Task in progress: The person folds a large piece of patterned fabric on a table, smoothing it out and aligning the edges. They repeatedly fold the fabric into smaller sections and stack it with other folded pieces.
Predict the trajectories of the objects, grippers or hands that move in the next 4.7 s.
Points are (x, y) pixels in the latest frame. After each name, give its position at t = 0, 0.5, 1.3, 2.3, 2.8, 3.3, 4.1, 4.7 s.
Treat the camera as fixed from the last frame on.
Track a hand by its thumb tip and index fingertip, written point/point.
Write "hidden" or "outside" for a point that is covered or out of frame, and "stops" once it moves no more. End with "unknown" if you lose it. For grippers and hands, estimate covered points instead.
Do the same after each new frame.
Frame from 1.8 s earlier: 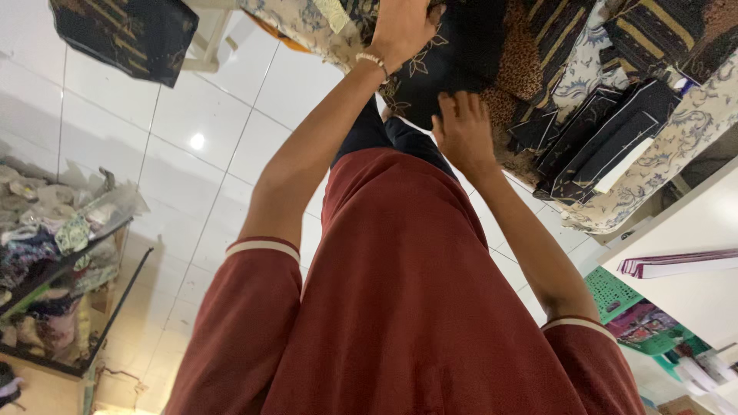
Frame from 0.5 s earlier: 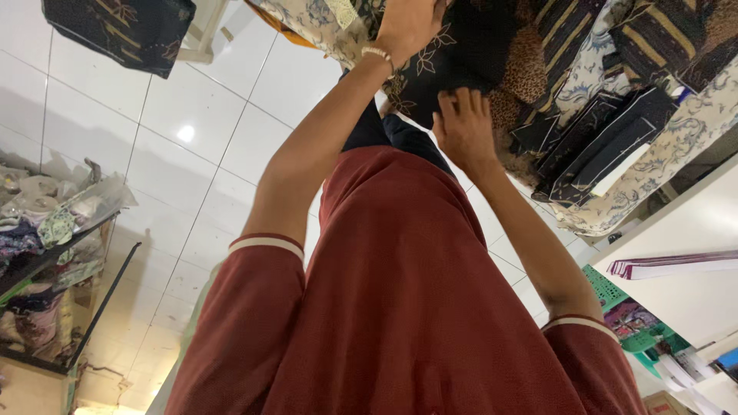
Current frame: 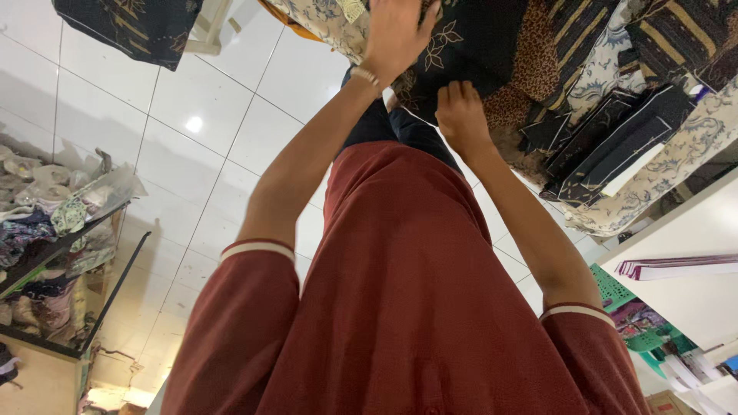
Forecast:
black batik fabric with gold floral pattern: (479, 44) (484, 47) (485, 47) (487, 56) (479, 56) (486, 51) (473, 57) (472, 65)
right hand: (446, 109)/(447, 100) (477, 88)/(483, 86) (454, 112)/(452, 107) (458, 108)/(460, 108) (439, 128)/(444, 106) (450, 115)/(450, 109) (461, 104)/(463, 100) (467, 92)/(470, 93)

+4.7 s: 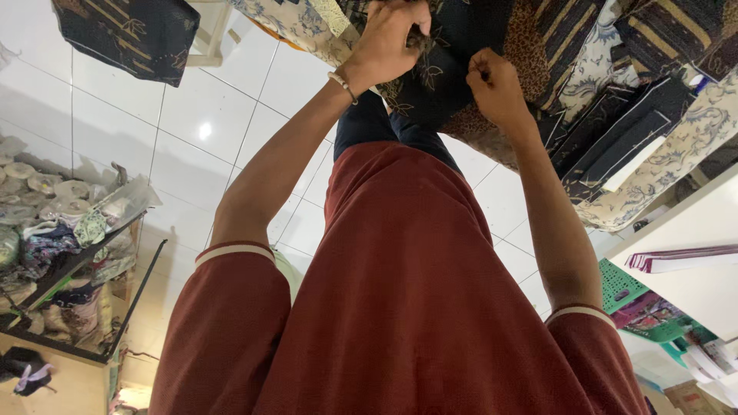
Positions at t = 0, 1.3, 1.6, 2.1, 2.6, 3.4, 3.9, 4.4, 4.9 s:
black batik fabric with gold floral pattern: (475, 44) (472, 34) (475, 34) (475, 34) (483, 30) (485, 38) (474, 44) (470, 37) (474, 30)
left hand: (413, 41)/(422, 33) (408, 81)/(410, 79) (413, 95)/(407, 74) (416, 92)/(413, 77) (425, 93)/(418, 89) (430, 98)/(427, 103) (458, 7)/(460, 3) (449, 9)/(458, 18) (454, 17)/(459, 25)
right hand: (471, 74)/(474, 74) (463, 73)/(468, 78) (463, 71)/(466, 74) (457, 67)/(462, 71) (446, 84)/(450, 89) outside (486, 13)/(494, 5) (487, 15)/(492, 10) (481, 20)/outside

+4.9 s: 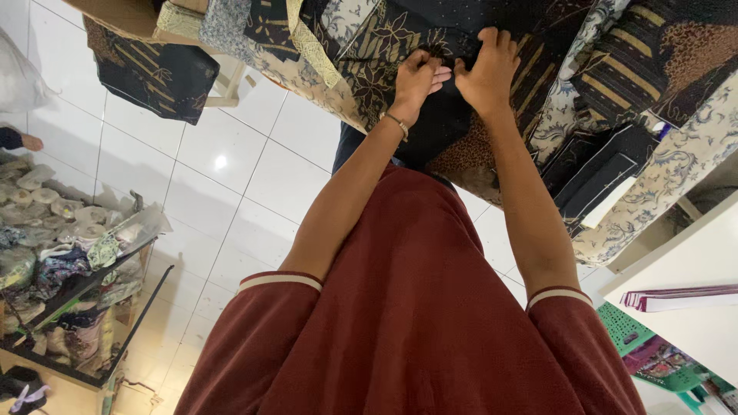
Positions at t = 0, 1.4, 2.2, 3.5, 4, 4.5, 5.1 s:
black batik fabric with gold floral pattern: (455, 69) (482, 22) (488, 36) (474, 19) outside outside outside
left hand: (436, 57)/(441, 63) (369, 59)/(409, 66) (379, 67)/(394, 83) (357, 59)/(381, 76) (333, 52)/(383, 55) (325, 41)/(381, 40) (334, 46)/(381, 68)
right hand: (463, 60)/(481, 39) (417, 113)/(414, 92) (487, 60)/(473, 49) (449, 60)/(448, 57) (374, 99)/(377, 75) (379, 84)/(380, 80) (380, 83)/(380, 79)

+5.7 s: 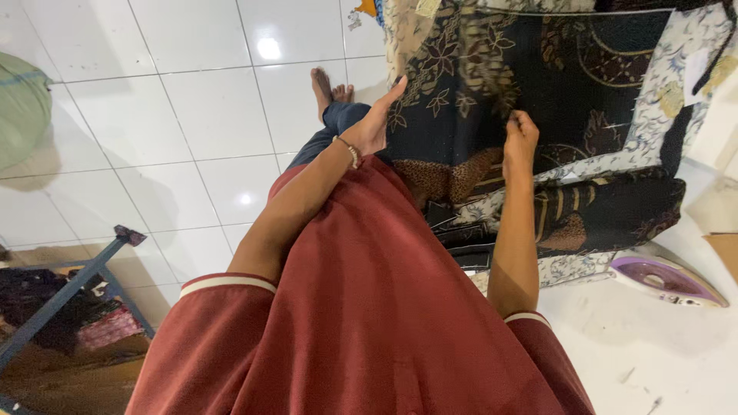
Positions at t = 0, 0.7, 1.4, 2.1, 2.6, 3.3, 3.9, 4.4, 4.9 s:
black batik fabric with gold floral pattern: (513, 98) (509, 96) (501, 97) (498, 95) (499, 90) stops
left hand: (401, 81)/(394, 87) (401, 76)/(413, 88) (375, 75)/(390, 83) (371, 71)/(389, 94) (371, 73)/(387, 94) (378, 72)/(421, 95) (383, 80)/(386, 87) (389, 83)/(387, 92) (377, 78)/(389, 105)
right hand: (510, 115)/(506, 109) (498, 113)/(509, 118) (520, 109)/(557, 97) (401, 130)/(404, 125) (539, 113)/(537, 113) (402, 142)/(404, 131) (469, 138)/(468, 133) (513, 123)/(526, 120) (395, 139)/(396, 128)

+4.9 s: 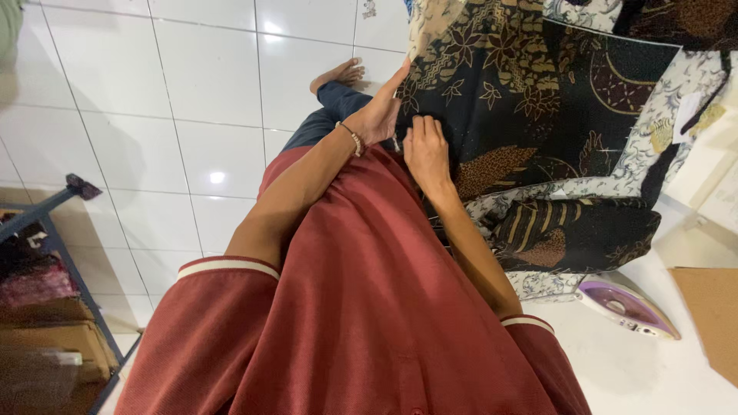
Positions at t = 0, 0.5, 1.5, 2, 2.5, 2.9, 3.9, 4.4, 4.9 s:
left hand: (402, 64)/(404, 94) (405, 59)/(395, 111) (412, 63)/(425, 105) (411, 64)/(421, 101) (427, 84)/(404, 94) (423, 91)/(419, 99) (405, 67)/(413, 80) (416, 74)/(417, 89) (423, 73)/(402, 109)
right hand: (410, 130)/(414, 119) (434, 132)/(436, 130) (414, 131)/(418, 120) (427, 129)/(426, 123) (454, 138)/(453, 135) (528, 144)/(528, 140) (491, 130)/(523, 127) (421, 128)/(425, 123) (418, 127)/(423, 126)

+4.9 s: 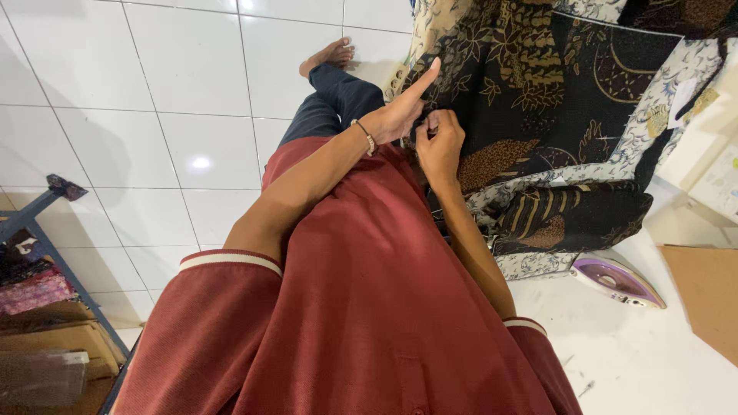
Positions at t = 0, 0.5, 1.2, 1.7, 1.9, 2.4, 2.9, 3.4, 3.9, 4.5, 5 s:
left hand: (430, 66)/(405, 102) (416, 67)/(409, 75) (406, 74)/(425, 84) (423, 68)/(430, 82) (428, 67)/(431, 106) (424, 83)/(411, 89) (415, 74)/(436, 88) (422, 72)/(433, 102) (425, 78)/(422, 87) (426, 68)/(435, 98) (424, 69)/(401, 102)
right hand: (424, 123)/(430, 122) (437, 126)/(435, 128) (458, 123)/(468, 116) (425, 122)/(428, 116) (432, 123)/(434, 119) (450, 128)/(450, 127) (483, 123)/(492, 120) (426, 127)/(428, 124) (503, 128)/(500, 120) (421, 123)/(429, 115) (430, 124)/(433, 120)

